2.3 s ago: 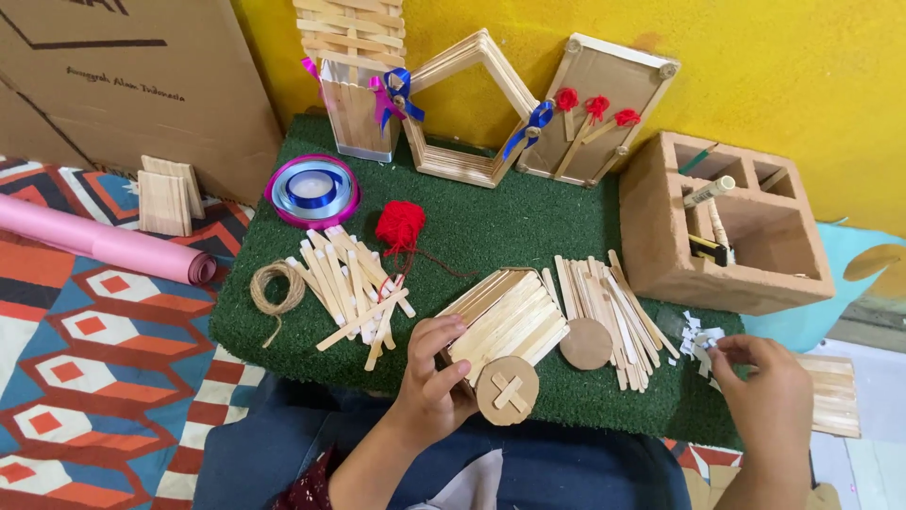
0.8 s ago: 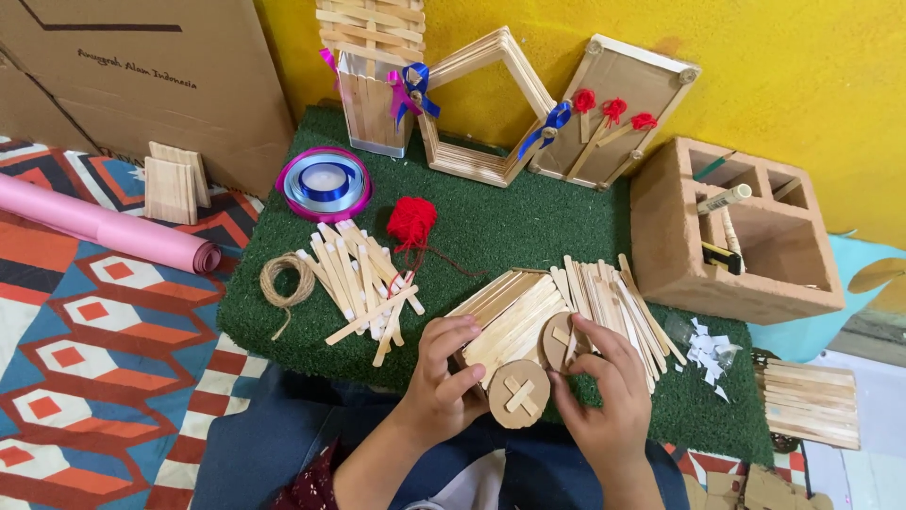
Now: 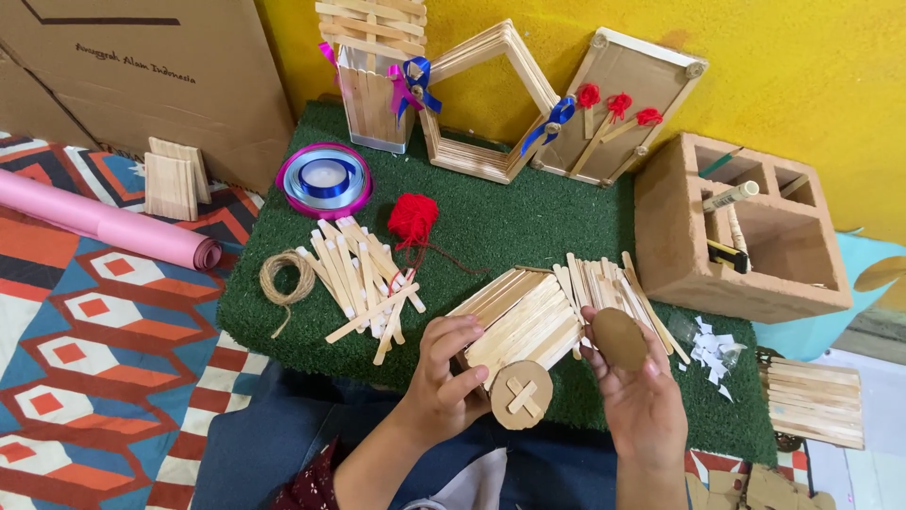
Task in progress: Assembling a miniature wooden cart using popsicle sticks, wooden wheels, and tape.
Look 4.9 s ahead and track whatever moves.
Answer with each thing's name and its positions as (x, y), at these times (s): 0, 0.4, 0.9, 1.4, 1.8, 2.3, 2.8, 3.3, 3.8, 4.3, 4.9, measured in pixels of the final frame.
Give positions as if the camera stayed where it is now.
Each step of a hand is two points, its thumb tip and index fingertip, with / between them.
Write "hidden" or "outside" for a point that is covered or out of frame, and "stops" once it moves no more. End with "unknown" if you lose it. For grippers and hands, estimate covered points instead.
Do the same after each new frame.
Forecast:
popsicle stick cart: (515, 334) (515, 334) (512, 333) (509, 331) (507, 330) (508, 327) (506, 326) (495, 341) (473, 338) (522, 351) (535, 363)
cardboard wheel with stick cross: (619, 339) (575, 344) (570, 343) (561, 339) (567, 341) (561, 337) (556, 335) (561, 355) (512, 397) (513, 406) (489, 385)
cardboard wheel with stick cross: hidden hidden hidden hidden hidden hidden hidden hidden (423, 295) (485, 290) (473, 303)
left hand: (513, 381)/(485, 371) (514, 382)/(485, 372) (513, 381)/(485, 372) (509, 380)/(481, 369) (507, 376)/(480, 369) (510, 377)/(503, 364) (506, 379)/(514, 363) (484, 367)/(441, 355) (409, 365)/(415, 304) (454, 355)/(506, 331) (500, 425)/(447, 295)
right hand: (642, 365)/(626, 317) (564, 380)/(569, 335) (556, 379)/(559, 337) (558, 365)/(554, 333) (568, 367)/(563, 325) (570, 364)/(565, 315) (556, 367)/(544, 332) (654, 339)/(604, 298) (543, 376)/(505, 329) (546, 413)/(547, 345) (563, 398)/(571, 308)

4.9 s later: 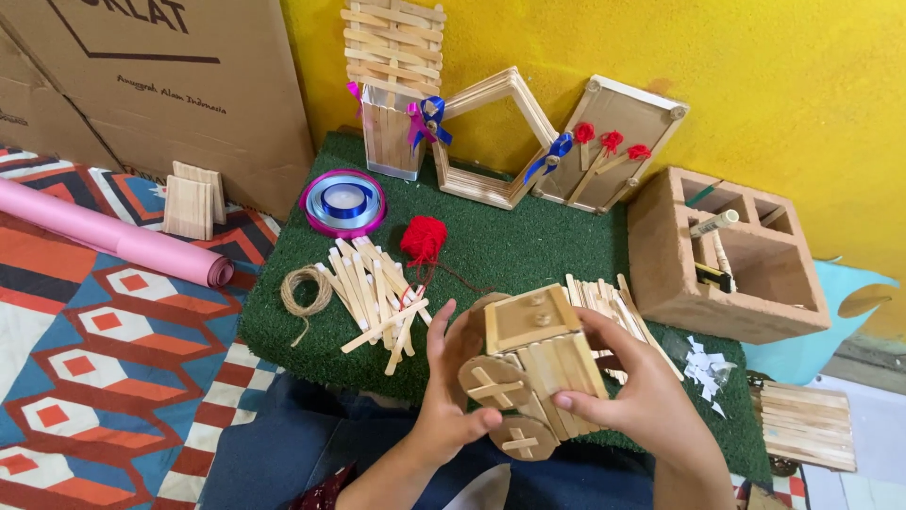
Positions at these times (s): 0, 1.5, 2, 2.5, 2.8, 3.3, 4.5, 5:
popsicle stick cart: (535, 366) (535, 355) (543, 359) (541, 366) (546, 369) (548, 370) (555, 379) (552, 380)
cardboard wheel with stick cross: (494, 382) (489, 410) (499, 421) (493, 427) (503, 429) (504, 431) (510, 439) (509, 440)
left hand: (504, 416)/(456, 302) (477, 371)/(474, 301) (485, 389)/(478, 299) (486, 395)/(474, 301) (493, 398)/(482, 306) (505, 410)/(489, 306) (513, 446)/(490, 318) (514, 443)/(495, 319)
right hand: (560, 401)/(568, 319) (610, 448)/(616, 411) (609, 428)/(613, 411) (584, 424)/(609, 342) (576, 428)/(598, 337) (577, 427)/(600, 340) (577, 452)/(611, 331) (577, 458)/(608, 336)

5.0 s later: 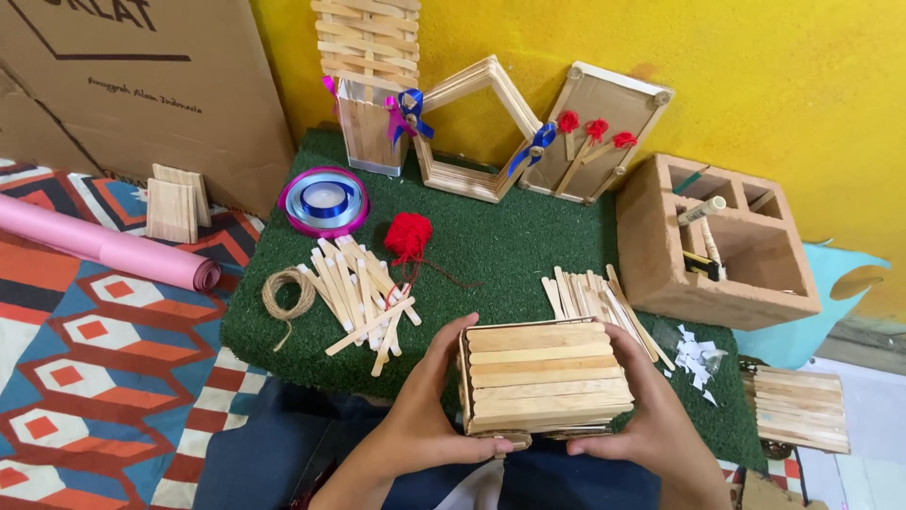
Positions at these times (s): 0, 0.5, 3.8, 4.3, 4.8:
popsicle stick cart: (542, 377) (545, 354) (575, 202) stops
cardboard wheel with stick cross: (500, 441) (519, 418) (605, 228) stops
pile of plain popsicle sticks: (595, 300) (595, 300) (595, 300) (628, 327) (616, 353)
left hand: (503, 446)/(480, 319) (519, 426)/(480, 310) (576, 243)/(529, 185) stops
right hand: (570, 454)/(599, 329) (583, 413)/(587, 291) (614, 463)/(612, 426) (555, 362)/(566, 311) (612, 282)/(607, 243)

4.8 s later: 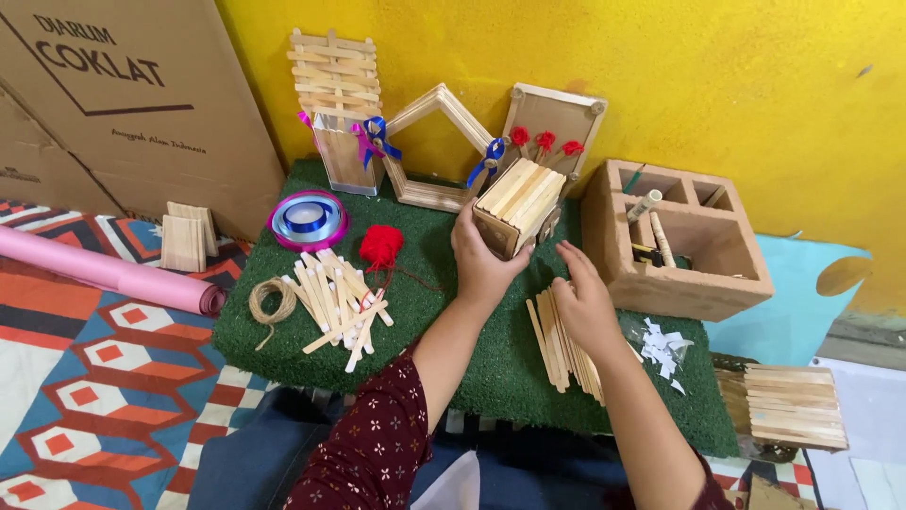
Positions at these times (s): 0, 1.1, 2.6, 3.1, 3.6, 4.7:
popsicle stick cart: (518, 208) (515, 212) (517, 217) (521, 218) (524, 217) (537, 220)
cardboard wheel with stick cross: (546, 228) (524, 254) hidden hidden hidden hidden
left hand: (531, 248)/(474, 198) (448, 221)/(482, 206) (450, 220)/(481, 196) (477, 219)/(497, 201) (484, 220)/(497, 210) (476, 216)/(498, 194)
right hand: (557, 280)/(554, 246) (548, 253)/(553, 215) (569, 235)/(570, 214) (581, 220)/(558, 202) (579, 214)/(555, 198) (570, 237)/(591, 199)

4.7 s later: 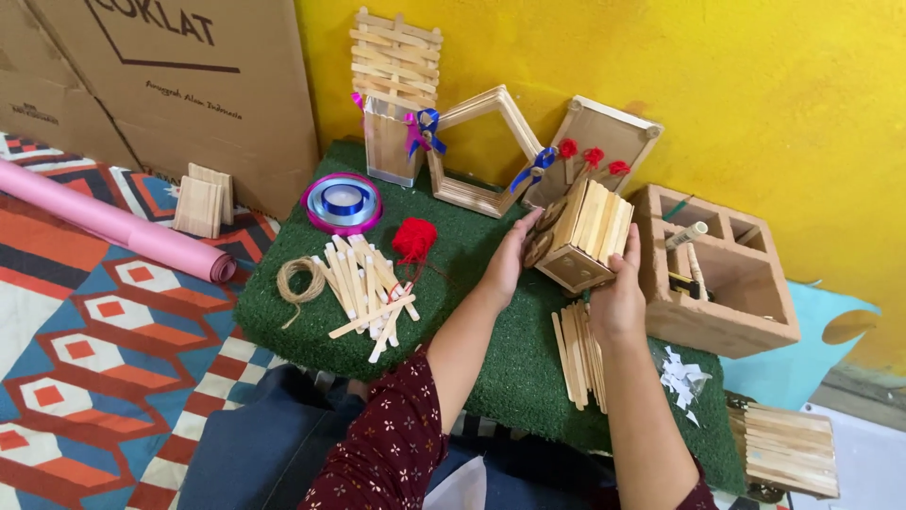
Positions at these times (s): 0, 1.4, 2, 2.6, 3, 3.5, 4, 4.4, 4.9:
popsicle stick cart: (582, 237) (572, 218) (566, 208) (606, 225) (648, 287) (589, 325) (585, 352) (553, 361) (535, 350)
cardboard wheel with stick cross: (538, 249) hidden hidden hidden (619, 338) (614, 397) (632, 411) (601, 419) (591, 393)
left hand: (521, 224)/(543, 205) (579, 275)/(541, 213) (564, 260)/(529, 206) (608, 300)/(573, 227) (624, 389)/(574, 265) (549, 397)/(477, 277) (497, 419)/(492, 281) (511, 409)/(519, 322) (508, 401)/(503, 320)
right hand: (616, 258)/(641, 223) (660, 273)/(634, 210) (612, 266)/(619, 217) (575, 300)/(613, 256) (628, 350)/(730, 299) (595, 342)/(656, 266) (597, 394)/(627, 310) (575, 402)/(604, 302) (586, 407)/(586, 397)

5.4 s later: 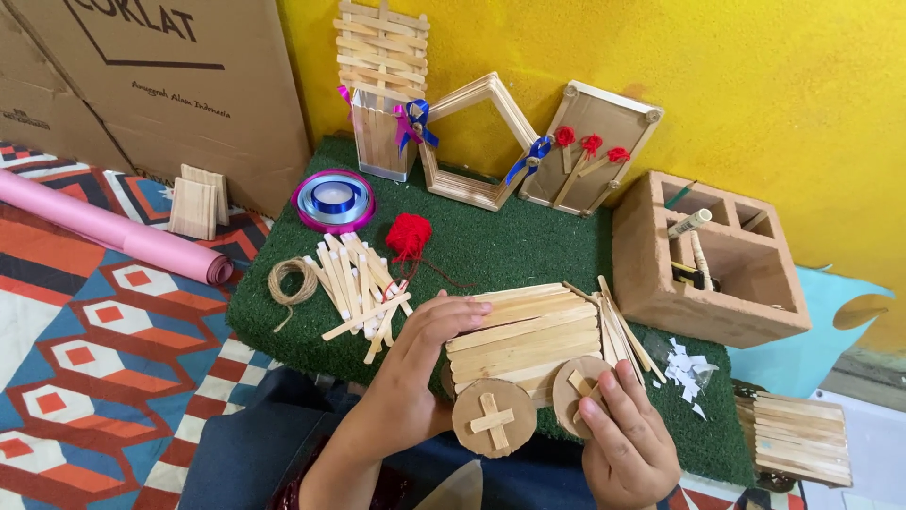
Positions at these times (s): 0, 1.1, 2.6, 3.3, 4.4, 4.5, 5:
popsicle stick cart: (522, 354) (518, 352) (503, 343) (505, 332) (503, 331) (505, 331) (512, 344)
cardboard wheel with stick cross: (585, 395) (592, 385) (580, 369) (576, 358) (599, 347) (601, 347) (664, 341)
left hand: (497, 409)/(484, 322) (499, 415)/(478, 322) (494, 411)/(463, 310) (492, 401)/(476, 324) stops
right hand: (581, 404)/(582, 398) (594, 398)/(592, 386) (565, 405)/(583, 377) (572, 386)/(567, 334) (618, 360)/(593, 323) (623, 359)/(597, 324) (695, 357)/(674, 344)

